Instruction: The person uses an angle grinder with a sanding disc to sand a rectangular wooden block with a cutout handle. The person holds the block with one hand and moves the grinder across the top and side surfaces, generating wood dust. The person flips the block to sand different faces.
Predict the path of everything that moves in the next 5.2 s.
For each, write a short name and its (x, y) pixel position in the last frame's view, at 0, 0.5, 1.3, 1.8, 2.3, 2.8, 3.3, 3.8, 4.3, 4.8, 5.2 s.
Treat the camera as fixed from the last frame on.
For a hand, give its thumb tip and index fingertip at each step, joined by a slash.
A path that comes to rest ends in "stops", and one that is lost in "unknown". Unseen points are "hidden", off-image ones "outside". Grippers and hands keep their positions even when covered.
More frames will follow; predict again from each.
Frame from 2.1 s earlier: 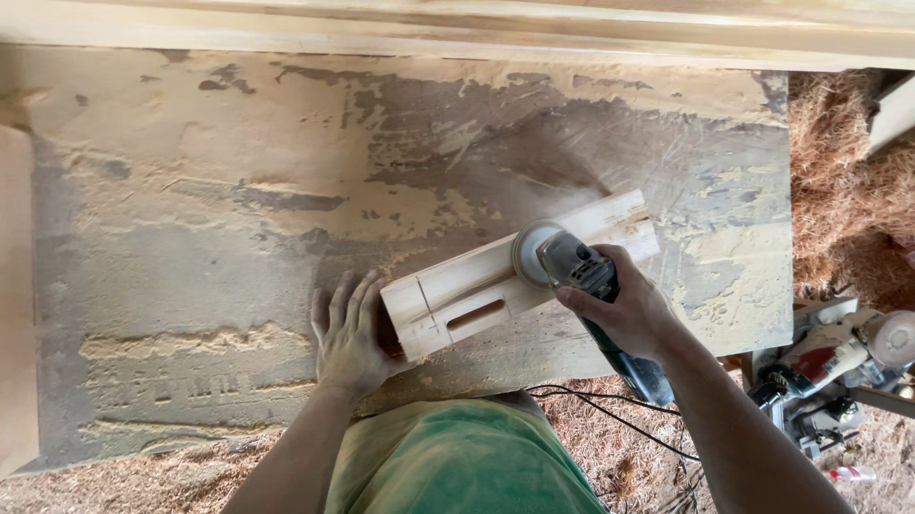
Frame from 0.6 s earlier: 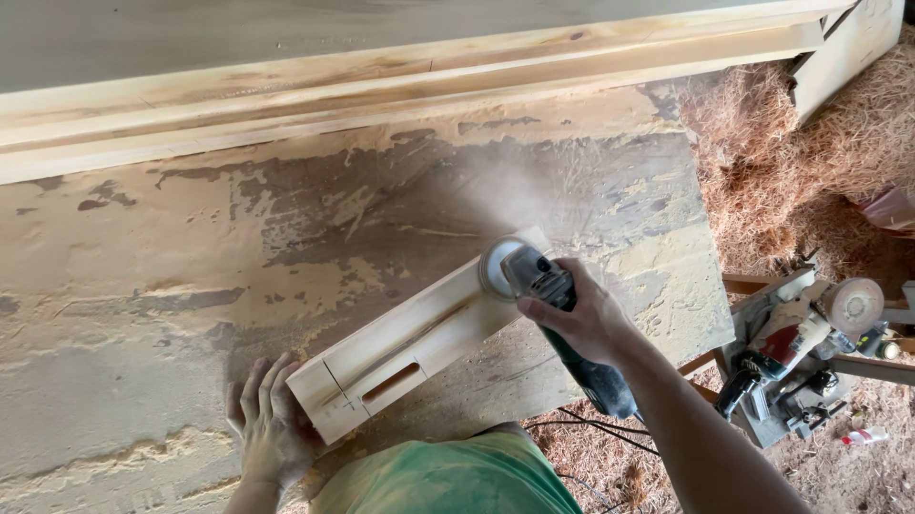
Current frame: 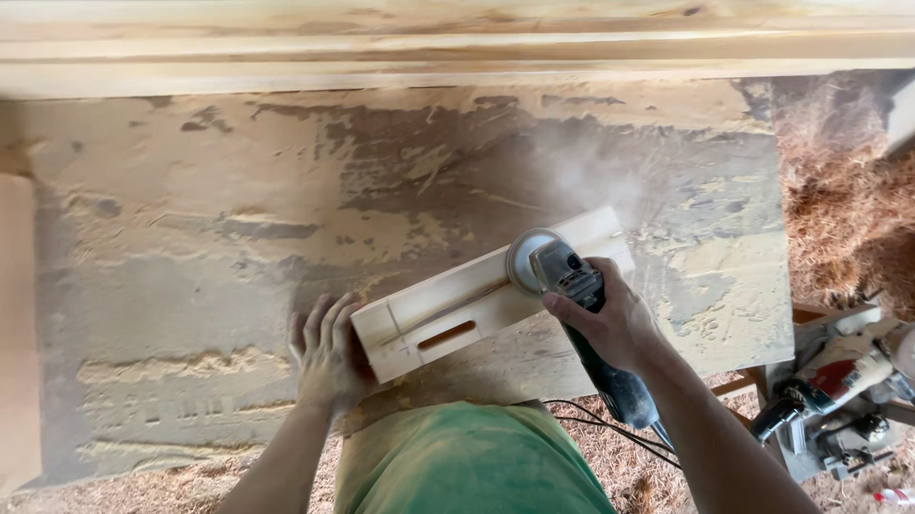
wooden block with slot: (489, 296) (492, 284) (486, 286) (487, 283) (489, 281) (490, 285) (486, 285) (478, 289) (466, 297) (464, 293) (489, 286)
dark teal angle grinder: (586, 321) (476, 362) (419, 387) (448, 381) (504, 356) (566, 339) (631, 313) (588, 329) (624, 325) (634, 319) (613, 322)
left hand: (381, 368)/(356, 303) (388, 375)/(347, 297) (395, 379)/(342, 292) (389, 371)/(340, 293) (392, 373)/(346, 293) (394, 370)/(352, 291) (394, 368)/(354, 293) (370, 351)/(351, 293) (374, 351)/(351, 295) (380, 354)/(350, 293) (369, 347)/(359, 290)
right hand: (548, 302)/(583, 268) (433, 363)/(476, 310) (376, 412)/(415, 337) (409, 402)/(441, 333) (465, 367)/(503, 307) (528, 336)/(568, 290) (599, 289)/(630, 260) (553, 319)/(587, 280) (595, 302)/(631, 274) (608, 292)/(637, 272) (577, 304)/(610, 275)

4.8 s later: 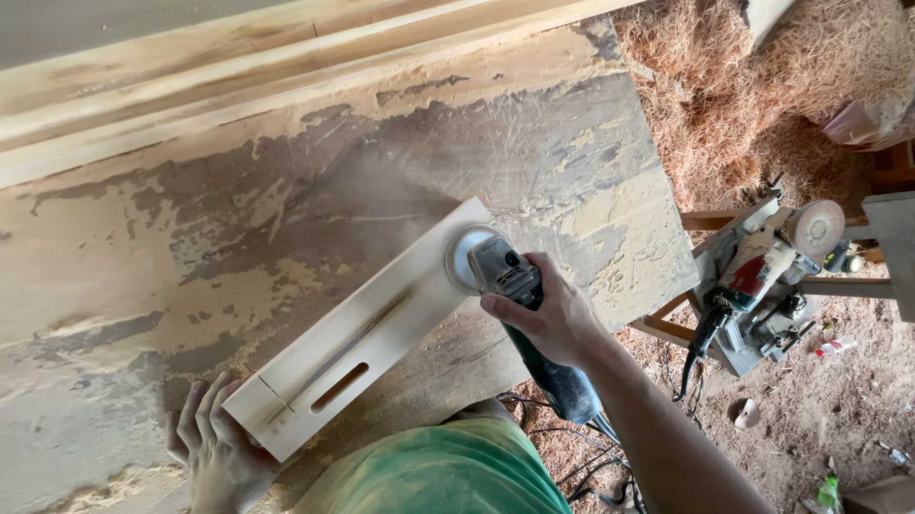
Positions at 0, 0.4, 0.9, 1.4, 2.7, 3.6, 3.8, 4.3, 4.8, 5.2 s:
wooden block with slot: (366, 330) (389, 315) (382, 305) (377, 306) (378, 314) (371, 309) (368, 313) (376, 324) (364, 316) (368, 322)
dark teal angle grinder: (525, 318) (502, 330) (409, 393) (345, 438) (532, 301) (306, 420) (284, 433) (507, 292) (447, 371) (400, 422)
left hand: (289, 428)/(229, 379) (274, 424)/(239, 371) (305, 426)/(231, 365) (291, 420)/(224, 366) (303, 429)/(234, 368) (294, 428)/(222, 370) (292, 431)/(215, 374) (307, 427)/(232, 366) (296, 431)/(210, 364) (297, 425)/(225, 381)
right hand: (486, 303)/(522, 263) (455, 327)/(493, 277) (360, 404)/(403, 334) (292, 464)/(338, 372) (492, 270)/(523, 244) (243, 449)/(297, 361) (237, 468)/(281, 367) (464, 271)/(499, 237) (404, 371)/(442, 316) (351, 431)/(387, 349)

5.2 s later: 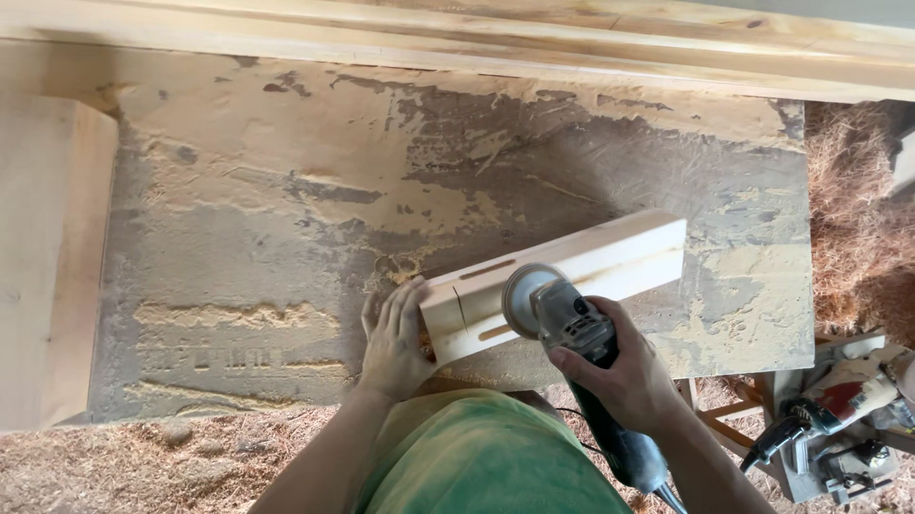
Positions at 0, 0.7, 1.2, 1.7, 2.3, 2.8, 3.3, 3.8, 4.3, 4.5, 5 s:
wooden block with slot: (552, 286) (557, 289) (561, 286) (555, 291) (540, 273) (547, 251) (537, 248) (532, 249) (509, 263) (463, 258) (511, 265)
dark teal angle grinder: (586, 368) (551, 370) (556, 367) (684, 346) (780, 316) (661, 325) (634, 322) (653, 319) (742, 302) (730, 325) (680, 303)
left hand: (446, 349)/(422, 284) (437, 355)/(430, 296) (434, 351)/(428, 295) (426, 346)/(422, 292) (438, 343)/(415, 268) (454, 340)/(390, 256) (441, 336)/(382, 254) (438, 338)/(377, 256) (426, 341)/(376, 260) (371, 322)/(322, 221) (549, 311)/(532, 230)
right hand: (552, 356)/(580, 309) (509, 361)/(551, 303) (516, 360)/(557, 303) (654, 314)/(673, 287) (787, 268)/(777, 265) (641, 323)/(665, 272) (604, 318)/(627, 264) (626, 307)/(648, 263) (752, 255)/(741, 256) (757, 275)/(708, 281) (702, 242)/(653, 266)

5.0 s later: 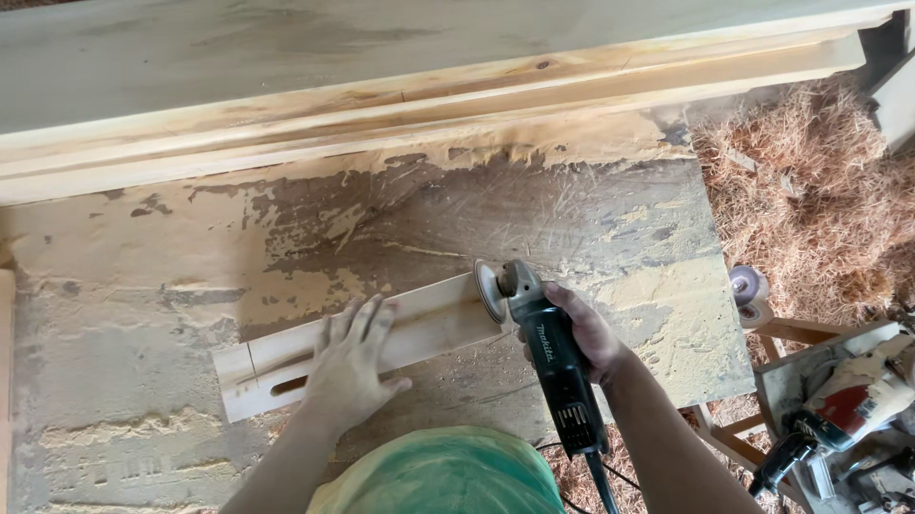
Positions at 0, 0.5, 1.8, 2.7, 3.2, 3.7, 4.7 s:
wooden block with slot: (360, 344) (363, 337) (369, 357) (364, 343) (366, 337) (366, 334) (358, 371)
dark teal angle grinder: (550, 354) (558, 377) (575, 356) (597, 400) (549, 352) (570, 410) (567, 378)
left hand: (410, 384)/(384, 303) (414, 365)/(403, 294) (426, 359)/(408, 303) (424, 366)/(406, 286) (419, 360)/(411, 285) (422, 363)/(413, 278) (413, 374)/(404, 310)
right hand: (555, 285)/(526, 314) (564, 309)/(533, 339) (578, 288)/(544, 322) (607, 338)/(569, 359) (553, 285)/(522, 317) (572, 345)/(540, 368) (568, 312)/(536, 342)

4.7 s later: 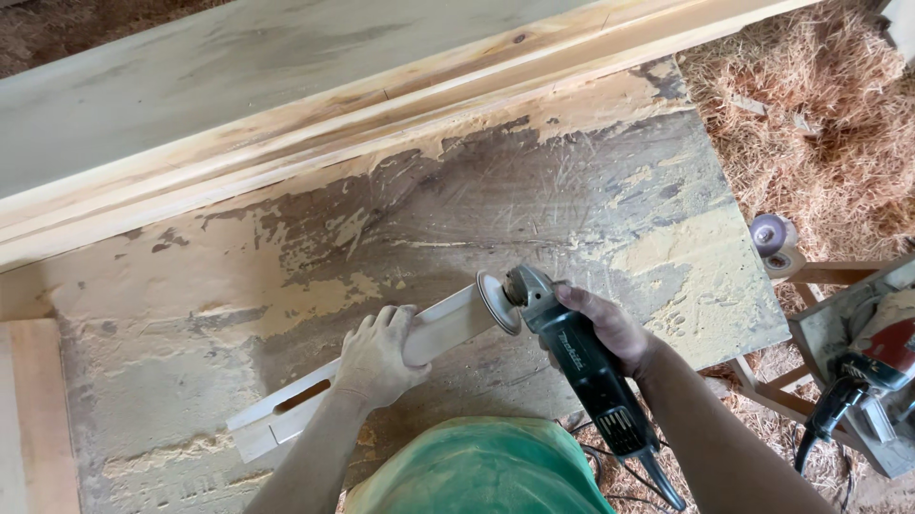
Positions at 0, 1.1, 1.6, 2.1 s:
wooden block with slot: (369, 371) (374, 303) (212, 456) outside
dark teal angle grinder: (575, 354) (647, 343) hidden hidden
left hand: (425, 369)/(409, 309) (405, 335)/(363, 253) (278, 446)/(194, 412) (152, 422)/(48, 417)
right hand: (565, 288)/(541, 323) (634, 293)/(608, 311) unknown

